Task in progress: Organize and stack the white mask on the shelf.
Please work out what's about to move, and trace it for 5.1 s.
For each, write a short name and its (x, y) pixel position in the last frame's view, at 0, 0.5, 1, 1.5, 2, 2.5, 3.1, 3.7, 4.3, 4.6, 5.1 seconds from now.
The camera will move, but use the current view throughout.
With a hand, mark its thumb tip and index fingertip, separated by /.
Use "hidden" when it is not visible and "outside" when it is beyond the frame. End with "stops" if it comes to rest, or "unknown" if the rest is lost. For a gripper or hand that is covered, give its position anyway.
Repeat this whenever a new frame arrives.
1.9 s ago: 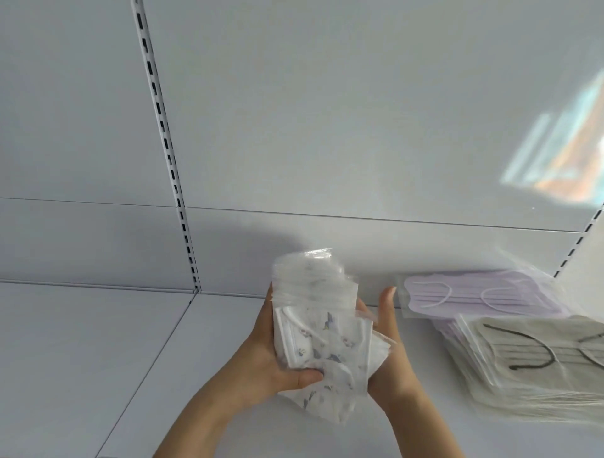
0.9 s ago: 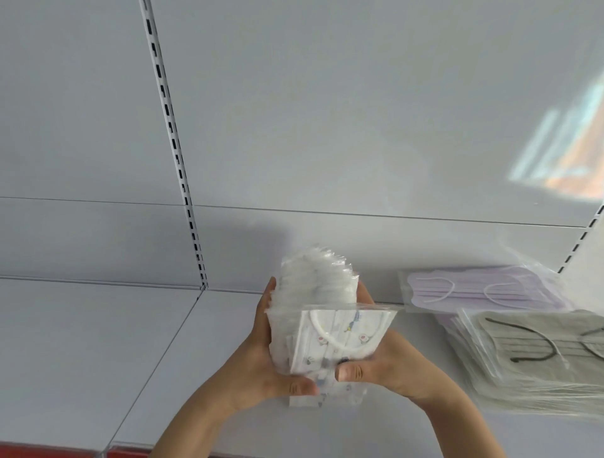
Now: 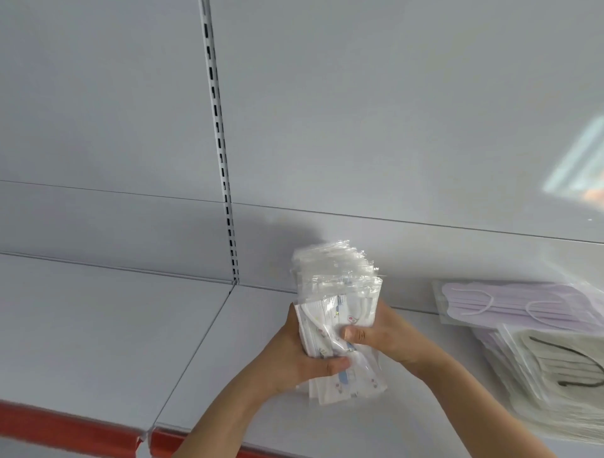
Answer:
stack of white patterned masks: (338, 323) (136, 292) outside outside outside outside outside outside outside outside outside
left hand: (343, 362)/(322, 307) (103, 310)/(97, 268) outside outside outside outside outside outside outside outside outside
right hand: (328, 330)/(321, 295) (74, 293)/(106, 263) outside outside outside outside outside outside outside outside outside

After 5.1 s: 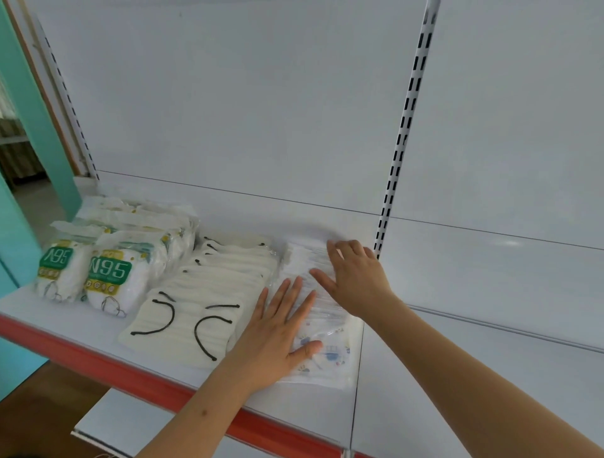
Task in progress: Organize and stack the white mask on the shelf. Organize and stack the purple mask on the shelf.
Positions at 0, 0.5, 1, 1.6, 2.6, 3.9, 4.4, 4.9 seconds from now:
stack of white patterned masks: (321, 314) (303, 314) stops
stack of grey masks with black loops: hidden hidden hidden hidden hidden hidden outside (529, 362)
left hand: (321, 340)/(313, 287) outside/(580, 311) unknown
right hand: (314, 268)/(331, 241) outside/(586, 201) unknown

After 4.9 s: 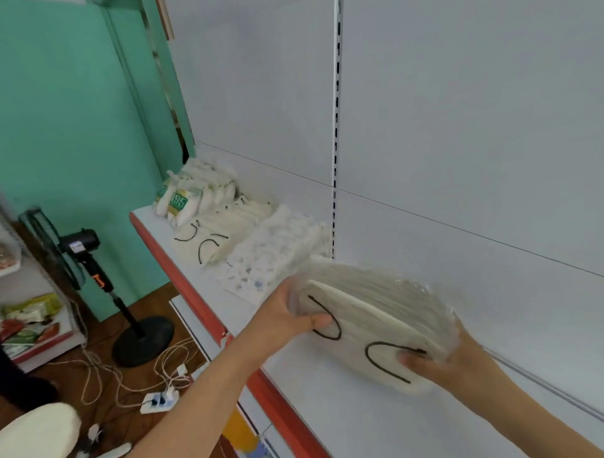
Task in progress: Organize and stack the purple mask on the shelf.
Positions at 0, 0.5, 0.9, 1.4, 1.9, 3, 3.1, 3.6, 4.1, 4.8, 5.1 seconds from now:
stack of grey masks with black loops: (373, 326) (354, 295) (351, 310) (350, 323) (348, 323) (346, 321) (346, 292) (346, 292) (346, 292) (345, 317) (342, 335)
single white mask with black loops: hidden hidden hidden (331, 301) (333, 307) (375, 223) (328, 229) (205, 243) (187, 241) stops
left hand: (330, 313)/(316, 273) (328, 293)/(326, 248) (309, 309)/(318, 263) (295, 335)/(315, 295) (293, 342)/(306, 315) (300, 294)/(305, 245) (286, 255)/(283, 223) (185, 237)/(178, 227) (188, 239)/(194, 224) (286, 293)/(312, 253) (306, 322)/(324, 269)
right hand: (391, 349)/(412, 298) (355, 298)/(380, 258) (353, 306)/(380, 271) (369, 326)/(377, 327) (384, 316)/(382, 327) (436, 260)/(420, 265) (393, 251)/(379, 258) (236, 242)/(234, 239) (206, 242)/(215, 238) (325, 271)/(364, 258) (328, 279)/(362, 270)

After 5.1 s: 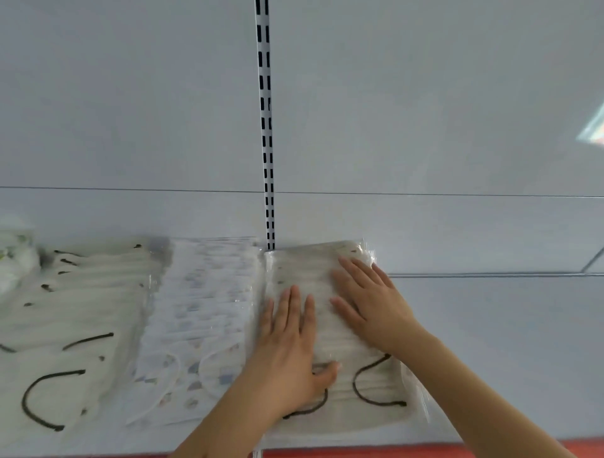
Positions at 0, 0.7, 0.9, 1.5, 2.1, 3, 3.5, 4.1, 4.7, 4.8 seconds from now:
stack of grey masks with black loops: (332, 340) (331, 338) (321, 336) hidden hidden hidden hidden hidden (307, 321) (307, 321)
left hand: (339, 355)/(312, 288) (363, 347)/(339, 301) (415, 335)/(395, 294) outside outside outside outside outside outside outside
right hand: (332, 294)/(333, 267) (340, 272)/(328, 251) (405, 238)/(392, 219) outside outside outside outside outside outside outside

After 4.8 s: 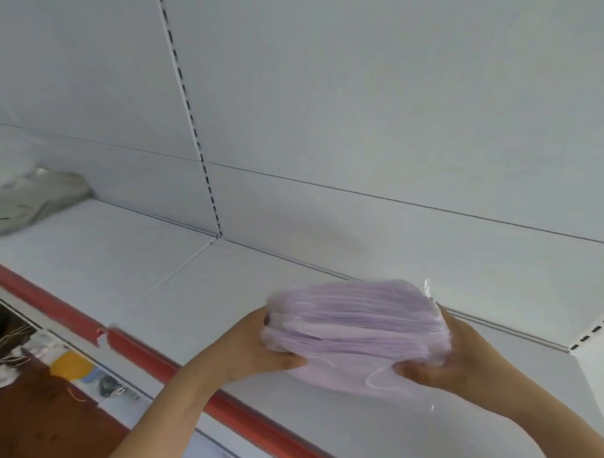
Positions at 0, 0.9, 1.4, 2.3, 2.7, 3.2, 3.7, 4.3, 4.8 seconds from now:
stack of grey masks with black loops: (40, 196) (40, 196) (40, 196) (40, 196) (40, 196) (40, 196) (33, 208) (37, 223) (27, 212)
stack of purple masks: (357, 338) outside (77, 202) (37, 216) (13, 216) (25, 225) outside stops
left hand: (310, 360)/(306, 317) outside (66, 205)/(51, 173) (42, 233)/(63, 202) (22, 240)/(45, 214) (20, 239)/(44, 217) outside outside outside
right hand: (394, 368)/(392, 311) (15, 229)/(31, 193) (91, 214)/(128, 187) (41, 236)/(85, 214) (25, 200)/(73, 191) (44, 193)/(91, 192) (19, 200)/(46, 183) outside/(6, 152) outside

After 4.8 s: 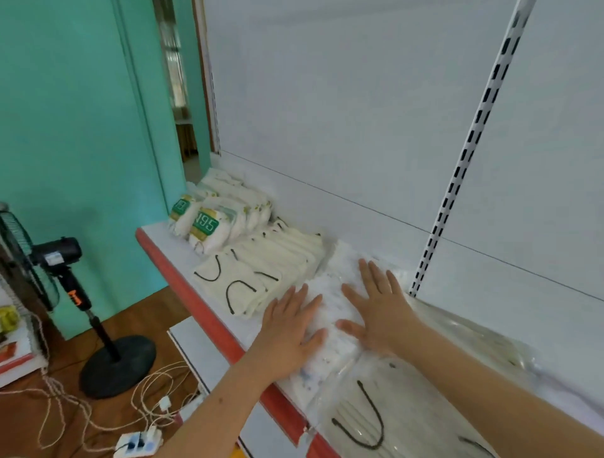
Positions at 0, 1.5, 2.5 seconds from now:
stack of white patterned masks: (332, 312) (327, 324) (333, 321)
left hand: (325, 328)/(320, 293) (298, 328)/(310, 294) (305, 339)/(314, 296)
right hand: (339, 317)/(342, 274) (346, 278)/(347, 262) (348, 264)/(354, 252)

